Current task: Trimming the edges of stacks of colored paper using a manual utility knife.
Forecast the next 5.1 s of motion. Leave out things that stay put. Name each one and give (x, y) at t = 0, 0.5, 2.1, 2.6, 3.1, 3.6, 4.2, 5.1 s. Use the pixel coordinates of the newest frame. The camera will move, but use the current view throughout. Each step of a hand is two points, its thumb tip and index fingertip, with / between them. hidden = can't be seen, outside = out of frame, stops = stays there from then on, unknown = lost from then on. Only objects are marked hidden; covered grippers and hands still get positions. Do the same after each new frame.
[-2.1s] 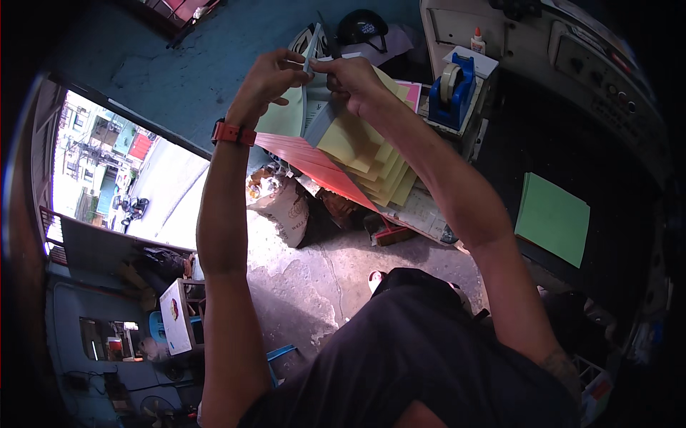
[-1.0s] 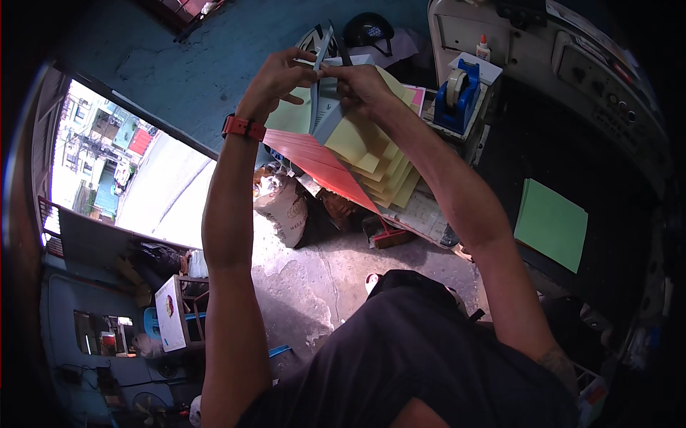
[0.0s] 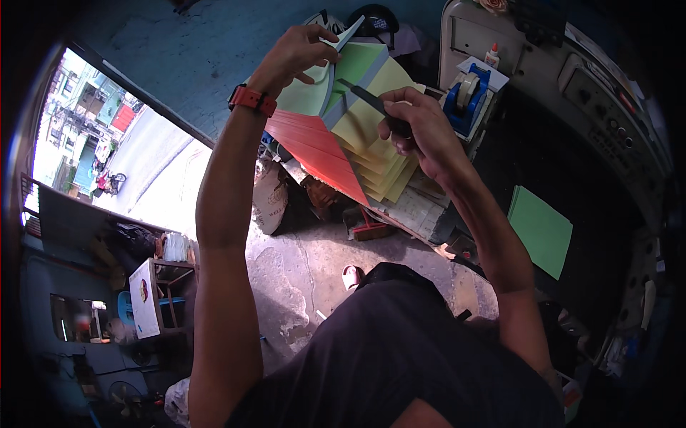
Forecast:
black and red utility knife: (377, 105) (368, 133) (265, 126) (252, 104) (363, 91) (568, 186) (614, 254) (512, 194)
green paper pad with red spine: (308, 89) (309, 86) (252, 90) (251, 88) (277, 82) (385, 166) (574, 221) (540, 231)
left hand: (337, 53)/(335, 40) (351, 62)/(346, 39) (249, 95)/(266, 73) (221, 85)/(227, 73) (241, 105)/(240, 94) (258, 155)/(263, 143) (518, 213)/(531, 211) (366, 85)/(348, 57)
right hand: (390, 103)/(382, 102) (371, 124)/(360, 126) (263, 125)/(267, 121) (256, 118)/(262, 108) (355, 100)/(365, 117) (526, 214)/(527, 239) (600, 262)/(599, 271) (507, 201)/(511, 203)

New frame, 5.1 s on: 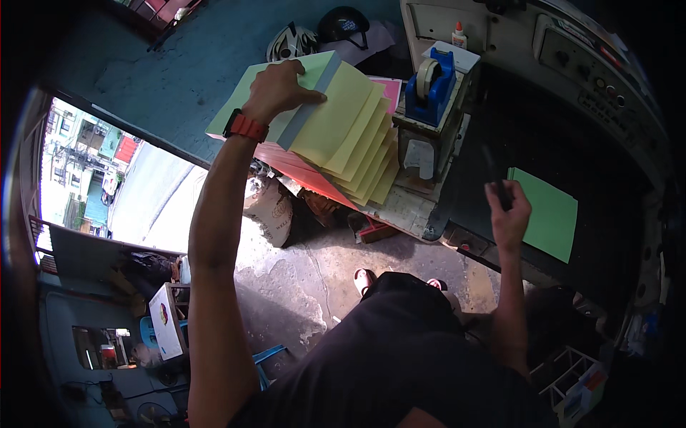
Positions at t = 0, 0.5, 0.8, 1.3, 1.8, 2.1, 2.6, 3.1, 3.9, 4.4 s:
black and red utility knife: (496, 180) (428, 166) (422, 167) (404, 155) (401, 153) (401, 156) (394, 150) (333, 62) stops
green paper pad with red spine: (268, 96) (269, 108) (270, 108) (272, 107) (272, 107) (272, 108) (272, 110) (268, 109) (275, 106) (275, 109)
left hand: (322, 96)/(302, 71) (308, 85)/(296, 69) (308, 84)/(298, 69) (314, 93)/(304, 70) (313, 92)/(305, 69) (313, 93)/(306, 70) (305, 84)/(300, 64) stops
right hand: (492, 188)/(497, 189) (419, 175)/(424, 177) (412, 177)/(417, 178) (398, 170)/(406, 175) (395, 168)/(404, 173) (396, 172)/(404, 177) (388, 165)/(395, 169) (316, 77)/(317, 78) (319, 79)/(320, 81) (322, 80)/(322, 80)

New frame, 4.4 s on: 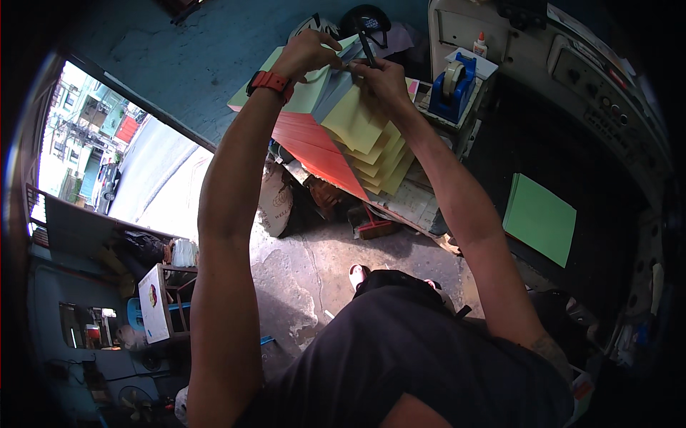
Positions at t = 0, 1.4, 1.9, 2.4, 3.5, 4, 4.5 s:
black and red utility knife: (366, 48) (356, 127) (323, 134) (247, 123) (332, 91) (442, 223) (610, 277)
green paper pad with red spine: (302, 89) (305, 84) (304, 80) (274, 86) (298, 81) (378, 169) (559, 234)
left hand: (340, 65)/(337, 49) (315, 80)/(320, 62) (298, 94)/(311, 82) (237, 69)/(248, 62) (232, 106)/(233, 99) (279, 174)/(291, 178) (517, 210)/(516, 214)
right hand: (355, 67)/(353, 67) (359, 123)/(350, 121) (325, 135)/(324, 129) (245, 123)/(248, 121) (318, 109)/(330, 117) (421, 260)/(431, 269) (588, 283)/(591, 291)

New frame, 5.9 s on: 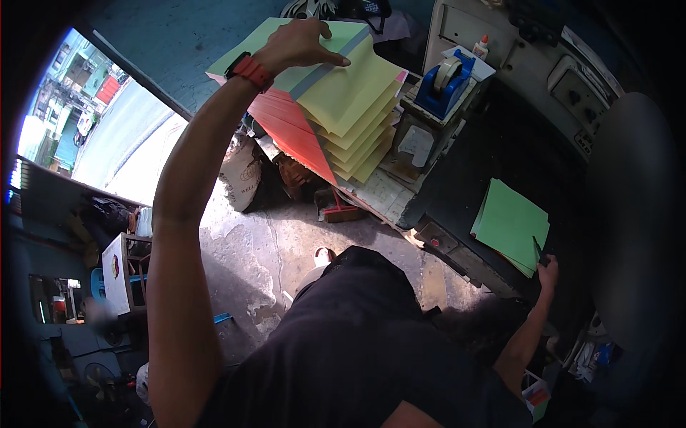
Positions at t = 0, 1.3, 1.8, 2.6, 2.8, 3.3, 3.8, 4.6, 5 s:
black and red utility knife: (539, 253) (427, 197) (426, 157) (367, 25) (357, 74) (335, 107) (322, 115) (240, 99) (243, 104)
green paper pad with red spine: (284, 59) (292, 62) (291, 61) (286, 61) (278, 57) (286, 60) (284, 55) (272, 48) (277, 53)
left hand: (342, 60)/(325, 33) (334, 57)/(328, 34) (332, 54)/(329, 34) (331, 43)/(325, 29) (318, 33)/(316, 14) (326, 29)/(318, 5) (271, 64)/(288, 45) (233, 46)/(240, 36) (228, 53)/(236, 50)
right hand: (540, 261)/(546, 256) (422, 198)/(427, 195) (413, 162)/(416, 162) (349, 41)/(352, 45) (367, 69)/(361, 76) (332, 98)/(327, 108) (323, 111)/(320, 116) (233, 93)/(241, 97) (238, 101)/(245, 107)

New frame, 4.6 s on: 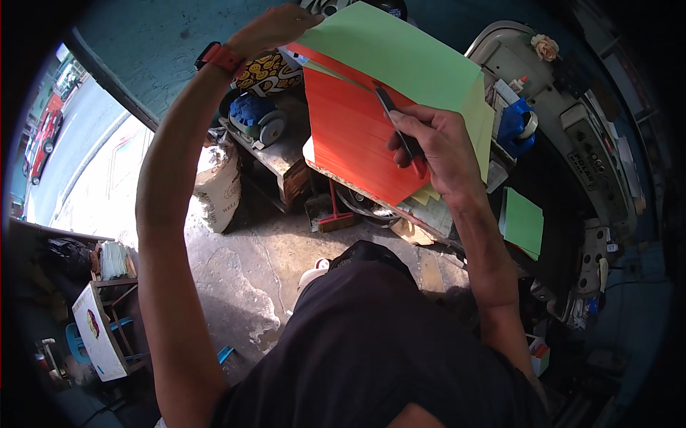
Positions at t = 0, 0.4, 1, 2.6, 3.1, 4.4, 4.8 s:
black and red utility knife: (397, 123) (408, 134) (300, 82) (578, 258) (536, 252) (518, 184) (504, 139)
green paper pad with red spine: (391, 56) (398, 66) (400, 63) (526, 248) (506, 221) (533, 225) (533, 225)
green paper pad with red spine: hidden hidden hidden (390, 53) (390, 53) (390, 53) (390, 68)
left hand: (317, 31)/(316, 20) (308, 39)/(308, 38) (277, 29)/(293, 34) (517, 246)/(511, 243) (502, 242)/(495, 225) (465, 110)/(444, 75) (460, 89)/(437, 70)
right hand: (396, 114)/(385, 117) (410, 131)/(399, 136) (296, 72)/(292, 85) (565, 266)/(567, 269) (534, 252)/(536, 252) (515, 200)/(511, 197) (508, 152)/(497, 153)

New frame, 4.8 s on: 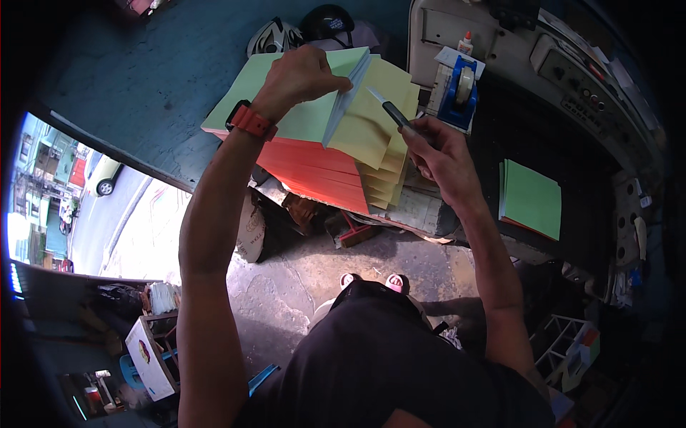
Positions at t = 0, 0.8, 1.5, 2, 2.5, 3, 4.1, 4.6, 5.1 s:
black and red utility knife: (399, 118) (399, 123) (393, 121) (395, 119) (393, 119) (390, 118) (355, 54) stops
green paper pad with red spine: (284, 98) (275, 97) (279, 91) (279, 90) (279, 91) (277, 91) (268, 94) stops
left hand: (343, 88)/(318, 81) (344, 80)/(347, 66) (345, 98)/(341, 74) (343, 100)/(343, 77) (341, 96)/(344, 75) (341, 95)/(344, 74) (322, 90)/(327, 69) stops
right hand: (405, 130)/(403, 135) (406, 135)/(405, 138) (401, 135)/(400, 138) (403, 133)/(403, 136) (401, 130)/(399, 132) (398, 129)/(397, 131) (334, 82)/(333, 85) (336, 83)/(338, 86) (335, 83)/(338, 87)

